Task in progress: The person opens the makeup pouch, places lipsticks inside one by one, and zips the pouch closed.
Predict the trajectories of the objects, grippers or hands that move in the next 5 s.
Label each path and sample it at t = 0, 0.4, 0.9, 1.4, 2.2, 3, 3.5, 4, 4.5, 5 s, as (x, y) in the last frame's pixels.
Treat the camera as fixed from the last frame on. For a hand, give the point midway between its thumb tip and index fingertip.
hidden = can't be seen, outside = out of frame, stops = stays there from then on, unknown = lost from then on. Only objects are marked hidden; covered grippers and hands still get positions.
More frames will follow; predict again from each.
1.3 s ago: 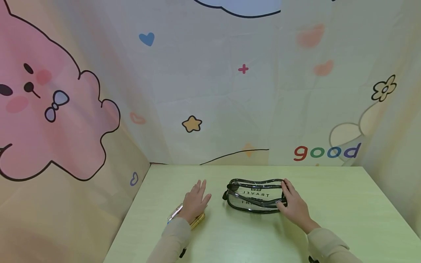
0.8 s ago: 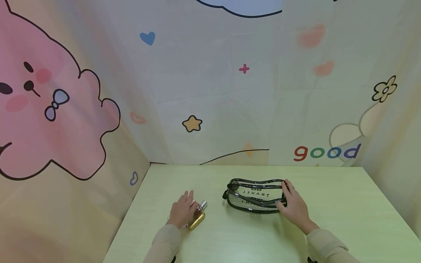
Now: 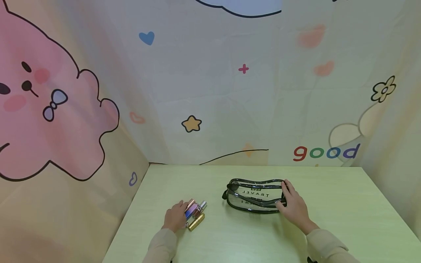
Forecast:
slim silver and pink lip gloss: hidden hidden hidden hidden (179, 208) (179, 209) (178, 207) (179, 201) (187, 194) (197, 186)
left hand: (190, 203) (189, 206) (186, 205) (185, 206) (182, 204) (180, 208) (179, 207) (181, 203) (186, 195) (196, 188)

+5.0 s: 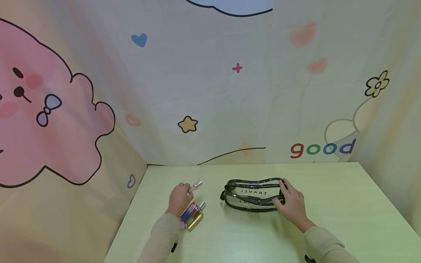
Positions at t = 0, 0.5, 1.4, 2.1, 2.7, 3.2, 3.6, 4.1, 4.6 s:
slim silver and pink lip gloss: (194, 187) (205, 182) (234, 183) (241, 186) (245, 188) (246, 187) (245, 185) (244, 189) hidden
left hand: (194, 189) (204, 183) (230, 183) (236, 185) (239, 186) (240, 184) stops

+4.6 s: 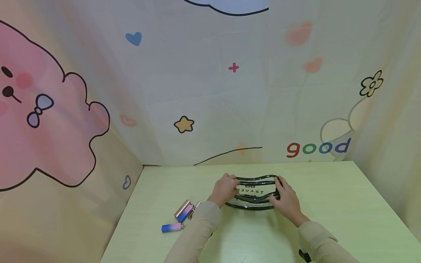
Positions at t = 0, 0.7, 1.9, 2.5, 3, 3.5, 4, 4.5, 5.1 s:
left hand: (239, 184) (239, 185) (235, 180) (221, 179) (207, 187) (198, 193) (192, 199) (185, 203) (183, 208)

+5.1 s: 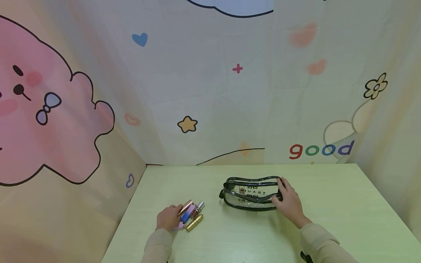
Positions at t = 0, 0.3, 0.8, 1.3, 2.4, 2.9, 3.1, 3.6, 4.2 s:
rose gold lipstick tube: (185, 207) (185, 208) (186, 207) (186, 206) (187, 195) (190, 188) (192, 186) (198, 181) (207, 177)
left hand: (186, 207) (184, 208) (185, 208) (185, 204) (185, 194) (189, 187) (191, 186) (195, 181) (204, 176)

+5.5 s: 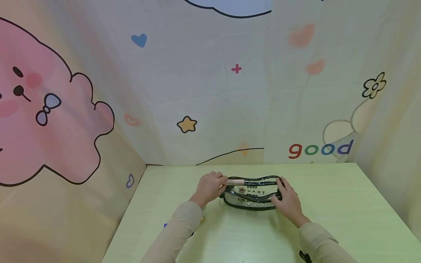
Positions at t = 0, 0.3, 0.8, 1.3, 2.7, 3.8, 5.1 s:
rose gold lipstick tube: (234, 182) (238, 183) (242, 185) (246, 187) (249, 192) stops
left hand: (228, 179) (231, 179) (235, 181) (239, 183) (246, 185) (244, 181) (214, 180)

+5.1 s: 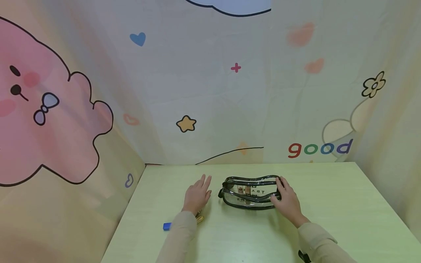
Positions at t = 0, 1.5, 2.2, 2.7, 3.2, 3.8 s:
blue-pink gradient lipstick: (188, 213) (188, 213) (189, 211) (189, 210) (188, 204) (191, 198)
left hand: (213, 180) (194, 202) (190, 208) (189, 206) (189, 200) (192, 194)

